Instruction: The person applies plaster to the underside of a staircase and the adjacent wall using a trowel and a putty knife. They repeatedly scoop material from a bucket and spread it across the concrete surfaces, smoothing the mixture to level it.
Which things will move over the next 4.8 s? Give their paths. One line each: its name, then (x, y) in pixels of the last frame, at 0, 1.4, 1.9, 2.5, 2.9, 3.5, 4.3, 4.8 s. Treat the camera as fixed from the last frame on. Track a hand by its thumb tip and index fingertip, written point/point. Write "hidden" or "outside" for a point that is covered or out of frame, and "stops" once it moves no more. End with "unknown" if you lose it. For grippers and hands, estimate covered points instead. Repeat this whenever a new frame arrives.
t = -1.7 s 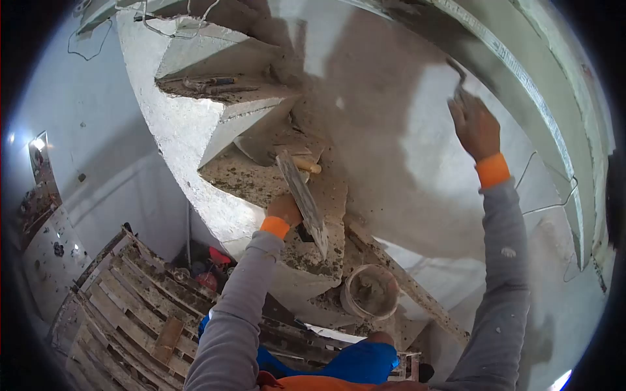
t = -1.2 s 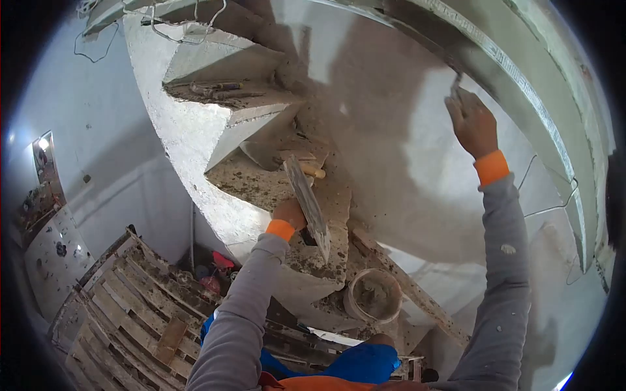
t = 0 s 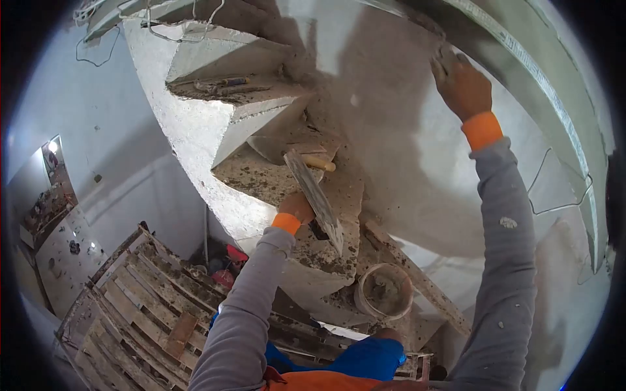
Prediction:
pointed trowel with wooden handle: (433, 31) (456, 57) (450, 57) (423, 36) (421, 33) (429, 43) (493, 67) (507, 76)
right hand: (436, 64)/(445, 58) (467, 86)/(475, 90) (459, 89)/(466, 94) (427, 62)/(437, 63) (427, 60)/(436, 62) (431, 68)/(440, 66) (482, 97)/(487, 91) (499, 101)/(503, 95)

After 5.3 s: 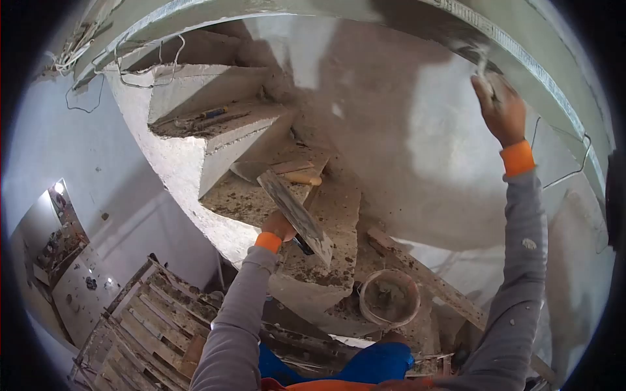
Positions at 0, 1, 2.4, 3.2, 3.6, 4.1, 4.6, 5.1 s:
pointed trowel with wooden handle: (471, 49) (496, 60) (395, 295) (397, 299) (426, 274) (345, 43) (337, 36) (326, 29)
right hand: (475, 81)/(483, 81) (508, 94)/(519, 95) (414, 296)/(416, 296) (411, 315)/(415, 308) (426, 301)/(434, 288) (365, 86)/(370, 66) (345, 69)/(354, 53) (324, 54)/(337, 43)

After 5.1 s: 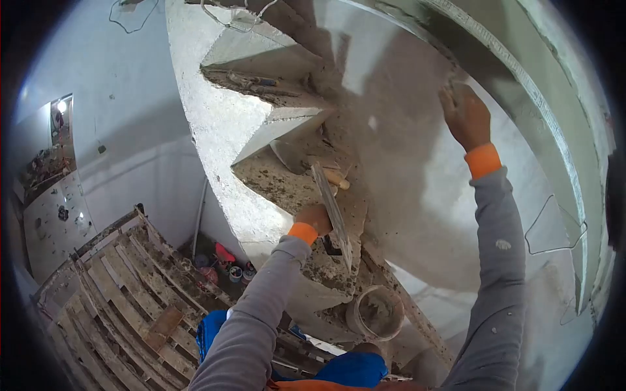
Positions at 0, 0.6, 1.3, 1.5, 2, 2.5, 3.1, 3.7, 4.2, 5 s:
pointed trowel with wooden handle: (451, 68) (424, 46) (414, 29) (427, 60) (457, 75) (460, 56) (440, 31) (448, 30) (425, 36) (443, 46)
right hand: (443, 89)/(451, 84) (422, 71)/(433, 67) (419, 59)/(427, 57) (429, 82)/(436, 81) (450, 92)/(457, 89) (456, 92)/(463, 87) (441, 68)/(445, 64) (449, 69)/(456, 65) (416, 61)/(426, 57) (439, 78)/(446, 76)

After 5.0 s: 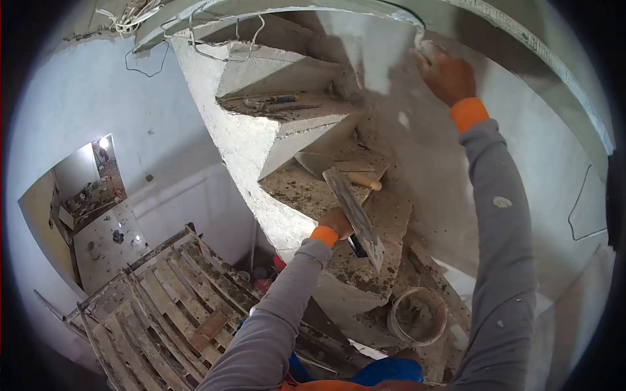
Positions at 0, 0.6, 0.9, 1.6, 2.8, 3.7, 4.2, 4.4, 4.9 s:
pointed trowel with wooden handle: (411, 20) (457, 43) (498, 51) (504, 195) (420, 311) (433, 321) (465, 232) (449, 150) (399, 24)
right hand: (418, 54)/(429, 51) (470, 81)/(475, 74) (498, 85)/(500, 77) (495, 225)/(506, 218) (436, 317)/(437, 317) (438, 343)/(444, 337) (463, 273)/(471, 265) (449, 191)/(458, 183) (404, 59)/(412, 51)

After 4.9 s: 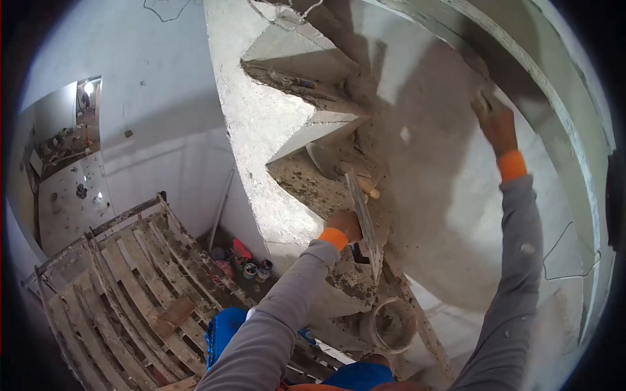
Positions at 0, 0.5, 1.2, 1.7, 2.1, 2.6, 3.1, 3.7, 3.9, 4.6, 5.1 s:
pointed trowel with wooden handle: (474, 65) (448, 31) (423, 23) (430, 23) (435, 40) (447, 24) (442, 23) (436, 26) (460, 58) (498, 55) (479, 72)
right hand: (468, 96)/(473, 91) (442, 62)/(449, 58) (425, 59)/(435, 57) (434, 54)/(440, 51) (434, 65)/(444, 63) (446, 57)/(455, 58) (446, 57)/(454, 58) (442, 54)/(449, 55) (463, 82)/(469, 82) (490, 89)/(495, 95) (482, 100)/(487, 99)

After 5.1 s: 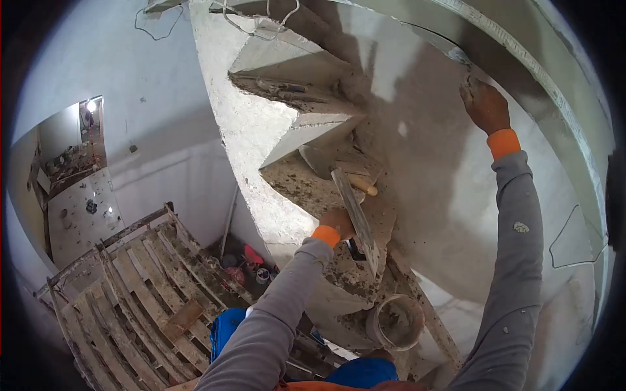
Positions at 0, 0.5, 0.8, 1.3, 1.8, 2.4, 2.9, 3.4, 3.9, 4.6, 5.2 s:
pointed trowel with wooden handle: (457, 56) (511, 98) (462, 227) (362, 307) (380, 303) (379, 298) (390, 300) (511, 308) (551, 340) (554, 341) (593, 276)
rectangular flat plastering trowel: (354, 220) (354, 221) (351, 221) (343, 221) (338, 221) (339, 220) (336, 219) (342, 222) (346, 220) (347, 220) (339, 217)
left hand: (355, 225)/(352, 221) (356, 226)/(352, 221) (355, 225)/(352, 218) (348, 228)/(348, 214) (341, 231)/(342, 216) (341, 229)/(343, 213) (340, 221)/(340, 213) (341, 232)/(342, 219) (347, 230)/(347, 219) (349, 231)/(349, 216) (342, 227)/(342, 215)
right hand: (462, 84)/(469, 82) (501, 124)/(506, 124) (439, 263)/(439, 261) (353, 332)/(355, 333) (365, 332)/(367, 328) (359, 330)/(361, 326) (365, 327)/(372, 311) (474, 337)/(492, 316) (530, 377)/(567, 343) (532, 377)/(576, 326) (581, 237)/(595, 252)

